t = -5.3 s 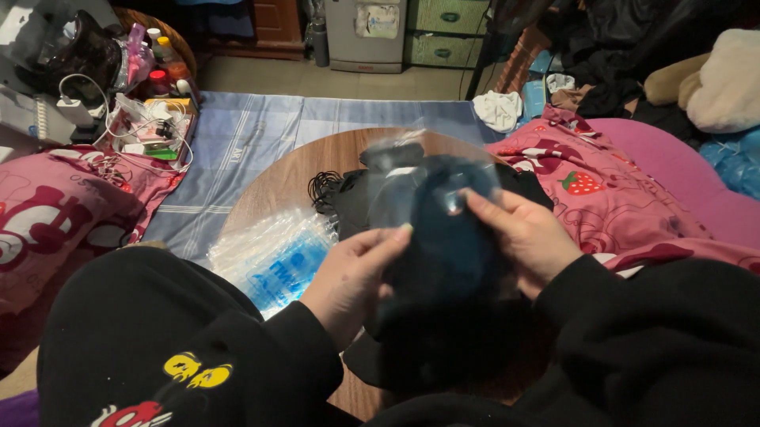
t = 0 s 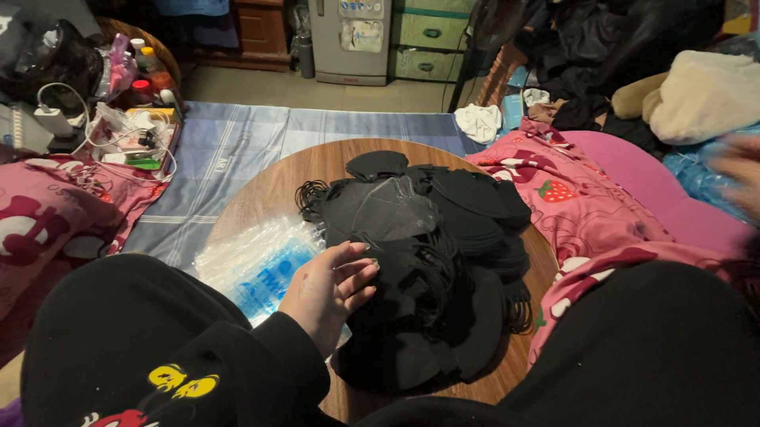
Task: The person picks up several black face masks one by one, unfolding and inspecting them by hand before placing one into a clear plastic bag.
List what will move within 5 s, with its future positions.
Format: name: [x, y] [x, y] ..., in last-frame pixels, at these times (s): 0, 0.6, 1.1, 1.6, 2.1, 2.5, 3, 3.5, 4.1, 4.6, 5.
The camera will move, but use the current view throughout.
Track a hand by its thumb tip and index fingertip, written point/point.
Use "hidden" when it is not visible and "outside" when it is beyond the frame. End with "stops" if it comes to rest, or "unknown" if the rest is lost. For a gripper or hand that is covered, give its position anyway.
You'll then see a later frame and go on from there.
stack of black face masks: [410, 279] [410, 279] [378, 261] [444, 223] [430, 216] [438, 206] stops
black face mask: hidden hidden hidden hidden [441, 229] [438, 233] [438, 225] [407, 261] [421, 277] [418, 269] [410, 275]
left hand: [344, 246]/[360, 247] [323, 246]/[339, 244] [305, 252]/[326, 249] [327, 258]/[345, 259] [359, 250]/[378, 262] [367, 253]/[385, 268] [376, 247]/[389, 264] [394, 255]/[401, 276] [402, 266]/[405, 295] [425, 251]/[433, 282] [399, 244]/[414, 277]
right hand: [683, 183]/[674, 143] [393, 289]/[394, 236] [407, 265]/[422, 247] [474, 233]/[492, 213] [437, 249]/[459, 211] [439, 250]/[461, 228] [438, 226]/[457, 224] [412, 247]/[429, 221] [420, 254]/[419, 228] [428, 237]/[428, 221] [416, 265]/[412, 240]

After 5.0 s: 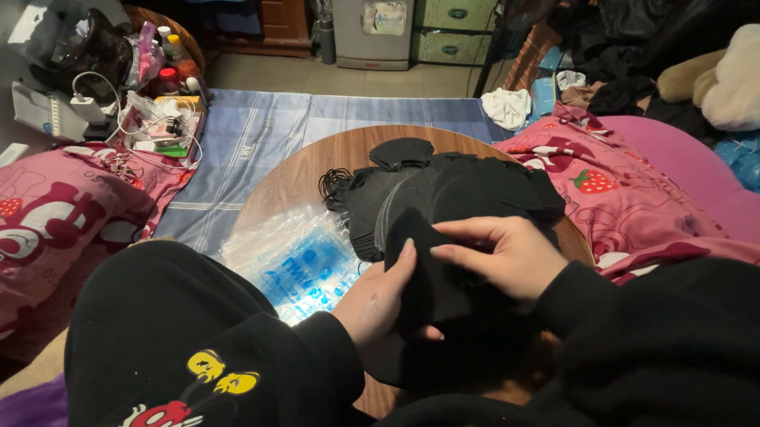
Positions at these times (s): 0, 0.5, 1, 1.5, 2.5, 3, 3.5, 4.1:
black face mask: hidden hidden [466, 211] [467, 211] [506, 172] [426, 255] [425, 258] [428, 260]
left hand: [423, 235]/[437, 269] [431, 236]/[444, 274] [416, 247]/[442, 282] [414, 248]/[440, 285] [397, 232]/[438, 261] [421, 220]/[423, 250] [428, 238]/[433, 260] [416, 244]/[437, 267]
right hand: [440, 256]/[436, 230] [467, 226]/[483, 192] [461, 240]/[483, 200] [459, 241]/[485, 207] [530, 170]/[538, 157] [440, 233]/[437, 212] [442, 234]/[436, 215] [445, 241]/[436, 226]

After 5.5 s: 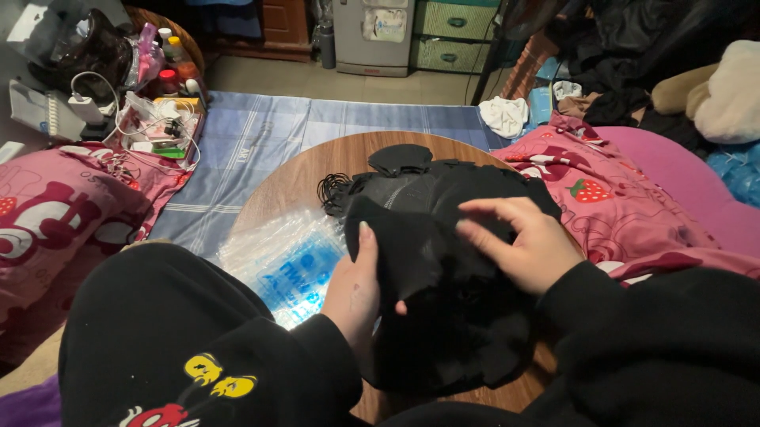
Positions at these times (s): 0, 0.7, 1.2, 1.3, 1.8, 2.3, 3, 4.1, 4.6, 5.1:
black face mask: [398, 249] [418, 256] [419, 258] [419, 258] [420, 258] [418, 259] [413, 260] hidden hidden hidden
black face mask: hidden [466, 219] [466, 219] [466, 219] [463, 218] [477, 205] [482, 205] [432, 256] [431, 267] [433, 269]
left hand: [365, 218]/[385, 255] [396, 229]/[417, 270] [399, 230]/[417, 270] [399, 230]/[417, 270] [395, 230]/[414, 267] [399, 227]/[414, 265] [386, 230]/[413, 257] [432, 241]/[436, 266] [447, 241]/[446, 270] [438, 250]/[445, 277]
right hand: [465, 230]/[467, 209] [466, 244]/[482, 199] [465, 243]/[479, 200] [465, 243]/[480, 201] [466, 243]/[481, 208] [503, 187]/[509, 202] [508, 175]/[526, 165] [430, 235]/[434, 206] [424, 242]/[429, 219] [425, 243]/[429, 223]

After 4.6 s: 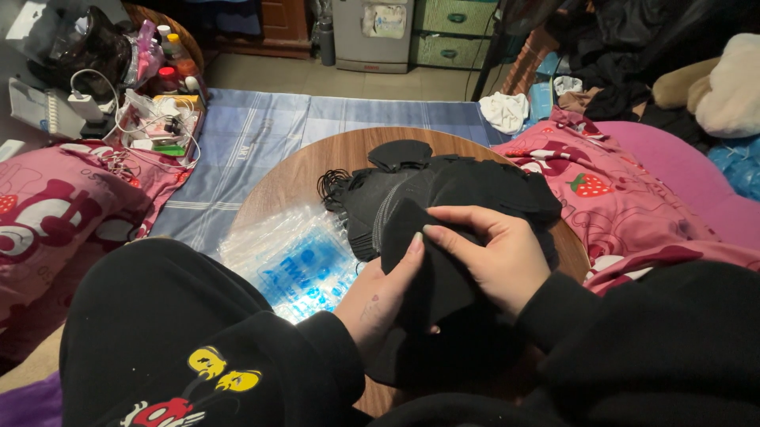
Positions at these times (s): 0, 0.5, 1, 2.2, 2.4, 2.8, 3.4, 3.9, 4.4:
black face mask: [431, 261] [433, 262] [430, 263] [391, 237] [402, 243] [429, 260] stops
left hand: [447, 234]/[446, 263] [438, 243]/[445, 271] [422, 247]/[435, 277] [363, 207]/[374, 243] [377, 208]/[388, 243] [424, 229]/[432, 265] stops
right hand: [424, 235]/[428, 212] [424, 237]/[429, 216] [431, 241]/[432, 224] [461, 231]/[459, 212] [467, 213]/[467, 205] [472, 238]/[488, 196] [469, 240]/[484, 197] [469, 240]/[484, 200] [470, 236]/[490, 212]

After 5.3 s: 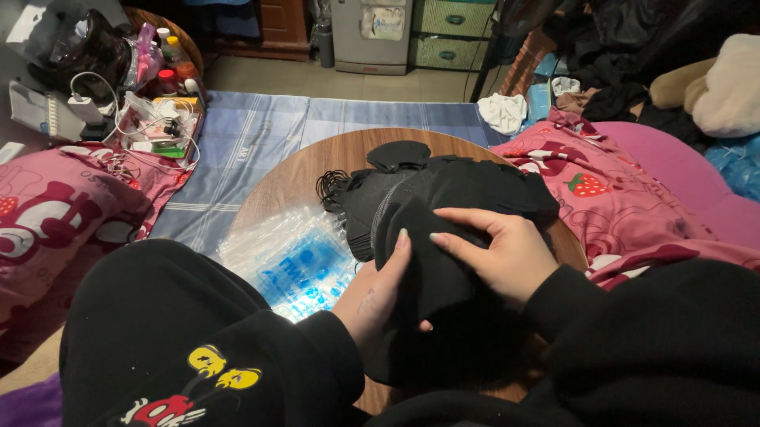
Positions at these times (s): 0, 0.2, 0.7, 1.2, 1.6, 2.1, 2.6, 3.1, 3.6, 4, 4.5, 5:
black face mask: [437, 251] [427, 261] [429, 265] [429, 267] [423, 275] [422, 276] [394, 244] [416, 249] [424, 260] [425, 261] hidden hidden
black face mask: hidden hidden hidden hidden hidden hidden hidden [464, 211] [475, 206] [478, 195] [437, 245] [430, 260]
left hand: [403, 231]/[430, 261] [428, 230]/[429, 263] [444, 242]/[441, 274] [427, 247]/[434, 279] [426, 279]/[429, 290] [420, 267]/[426, 288] [376, 211]/[384, 243] [407, 220]/[412, 254] [425, 223]/[429, 262] [418, 232]/[428, 265] [423, 223]/[426, 260] [428, 237]/[427, 266]
right hand: [436, 242]/[439, 213] [433, 246]/[434, 217] [427, 247]/[428, 222] [431, 249]/[431, 224] [417, 266]/[406, 221] [423, 265]/[408, 214] [465, 223]/[472, 198] [471, 241]/[483, 205] [498, 196]/[513, 189] [506, 186]/[514, 172] [452, 233]/[453, 208] [442, 243]/[438, 223]

